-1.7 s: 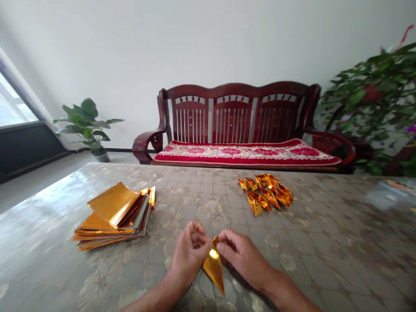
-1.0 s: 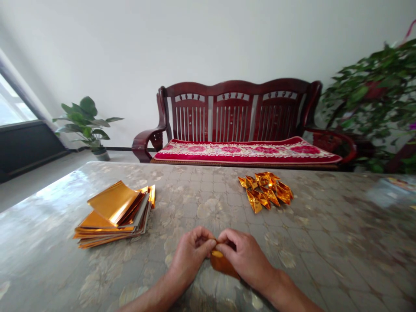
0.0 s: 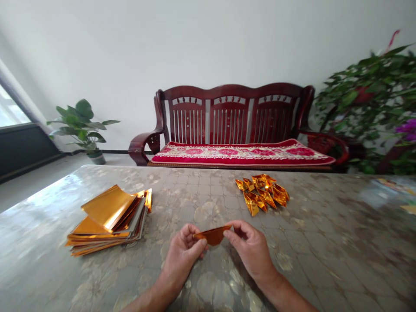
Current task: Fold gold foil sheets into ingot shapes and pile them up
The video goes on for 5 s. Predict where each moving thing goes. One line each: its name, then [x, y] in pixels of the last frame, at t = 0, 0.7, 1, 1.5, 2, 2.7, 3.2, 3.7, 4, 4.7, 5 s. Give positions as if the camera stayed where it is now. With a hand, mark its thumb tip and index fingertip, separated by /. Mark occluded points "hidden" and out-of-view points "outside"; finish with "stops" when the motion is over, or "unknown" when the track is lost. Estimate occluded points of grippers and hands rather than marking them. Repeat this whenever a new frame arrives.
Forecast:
folded gold foil ingot: [214, 235] [217, 247] [215, 245] [216, 247] [215, 254] [213, 254] [214, 257] [216, 261] [216, 264] [214, 269] [211, 265]
left hand: [211, 239]/[201, 239] [216, 242]/[217, 247] [218, 239]/[214, 248] [218, 244]/[213, 252] [215, 239]/[214, 251] [217, 238]/[212, 249] [219, 241]/[213, 252] [216, 244]/[214, 256] [216, 243]/[212, 256] [215, 246]/[211, 259] [217, 241]/[211, 253]
right hand: [226, 230]/[224, 228] [223, 237]/[218, 225] [228, 226]/[218, 228] [220, 232]/[220, 238] [218, 237]/[219, 239] [220, 231]/[217, 239] [218, 236]/[216, 240] [215, 239]/[217, 244] [216, 239]/[219, 247] [216, 241]/[220, 250] [212, 246]/[217, 247]

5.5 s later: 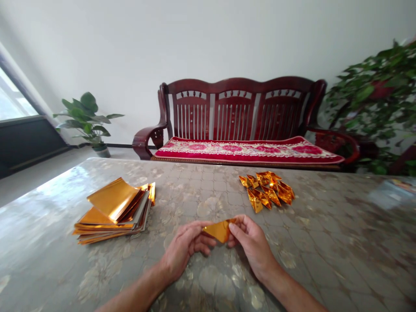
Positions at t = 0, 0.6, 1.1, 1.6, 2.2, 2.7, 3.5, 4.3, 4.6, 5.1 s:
folded gold foil ingot: [220, 231] [219, 231] [218, 232] [218, 234] [218, 226] [211, 230] [215, 240] [216, 243] stops
left hand: [205, 226]/[214, 227] [214, 229]/[214, 240] [211, 228]/[206, 229] [210, 231]/[205, 226] [215, 238]/[206, 221] [213, 232]/[212, 227] [213, 236]/[214, 238] [212, 235]/[209, 239] stops
right hand: [228, 222]/[232, 225] [228, 225]/[236, 229] [227, 228]/[236, 231] [226, 231]/[231, 229] [228, 228]/[234, 231] [224, 237]/[229, 245] [221, 237]/[212, 228] [221, 237]/[212, 232] [221, 237]/[212, 227] [220, 237]/[213, 233]

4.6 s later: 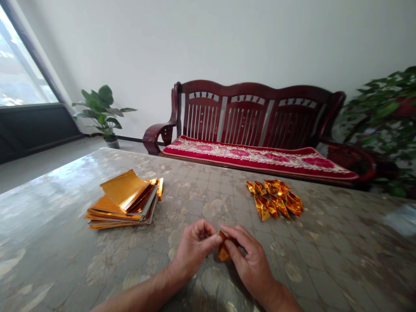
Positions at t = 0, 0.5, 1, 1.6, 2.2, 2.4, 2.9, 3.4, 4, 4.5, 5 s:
folded gold foil ingot: [223, 247] [225, 248] [225, 249] [226, 250] [228, 251] [228, 253] [227, 254] [228, 254] [229, 255] [226, 257] [228, 259]
left hand: [223, 237]/[213, 240] [223, 236]/[213, 240] [225, 235]/[215, 239] [227, 235]/[216, 241] [226, 231]/[218, 236] [225, 234]/[221, 236] [219, 237]/[219, 242] [221, 236]/[221, 244] [230, 239]/[222, 244] [218, 245]/[218, 249] [217, 244]/[219, 252]
right hand: [228, 240]/[219, 229] [227, 240]/[220, 235] [225, 237]/[220, 236] [226, 237]/[221, 235] [224, 235]/[222, 235] [224, 237]/[225, 234] [223, 238]/[223, 239] [224, 237]/[226, 244] [225, 238]/[227, 245] [224, 239]/[223, 243] [226, 234]/[225, 239]

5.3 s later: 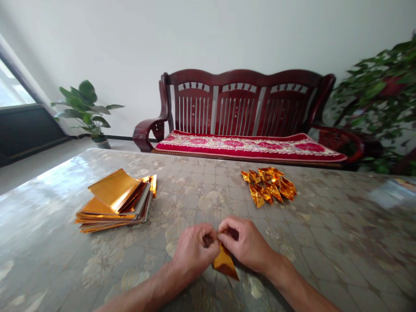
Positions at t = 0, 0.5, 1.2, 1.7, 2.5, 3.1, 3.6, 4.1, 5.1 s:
folded gold foil ingot: [224, 260] [218, 267] [221, 262] [214, 218] [219, 219] [217, 225] [216, 230] stops
left hand: [211, 244]/[212, 249] [214, 246]/[215, 251] [217, 240]/[215, 248] [204, 210]/[200, 215] [212, 219]/[204, 220] [203, 222]/[207, 228] [204, 228]/[208, 228] stops
right hand: [221, 236]/[221, 238] [226, 238]/[230, 247] [222, 232]/[225, 245] [227, 218]/[220, 213] [232, 217]/[228, 214] [231, 222]/[226, 225] [229, 227]/[228, 232] [233, 228]/[218, 228] [234, 229]/[217, 228]

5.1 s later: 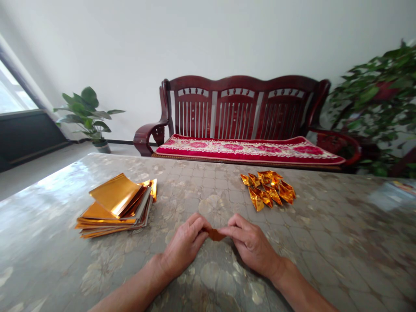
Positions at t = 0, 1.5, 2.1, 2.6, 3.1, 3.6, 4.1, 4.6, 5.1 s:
right hand: [234, 233]/[217, 232] [229, 236]/[221, 239] [229, 236]/[220, 239] [228, 236]/[219, 238] [225, 237]/[218, 237] [225, 238]/[218, 240] [225, 238]/[218, 241] [228, 237]/[219, 234] [230, 234]/[220, 231]

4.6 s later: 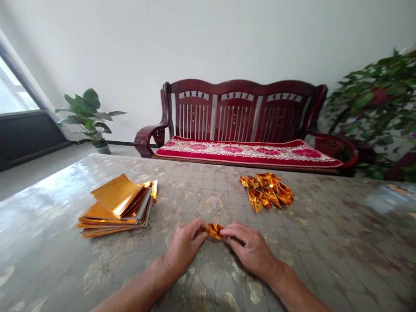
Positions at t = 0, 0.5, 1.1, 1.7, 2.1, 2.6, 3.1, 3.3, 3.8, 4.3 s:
left hand: [205, 233]/[209, 234] [206, 231]/[210, 234] [206, 233]/[210, 238] [213, 239]/[218, 242] [213, 238]/[217, 242] [214, 238]/[217, 246] stops
right hand: [227, 237]/[218, 234] [229, 234]/[219, 232] [228, 234]/[222, 236] [223, 242]/[215, 241] [223, 243]/[214, 242] [223, 240]/[218, 244] stops

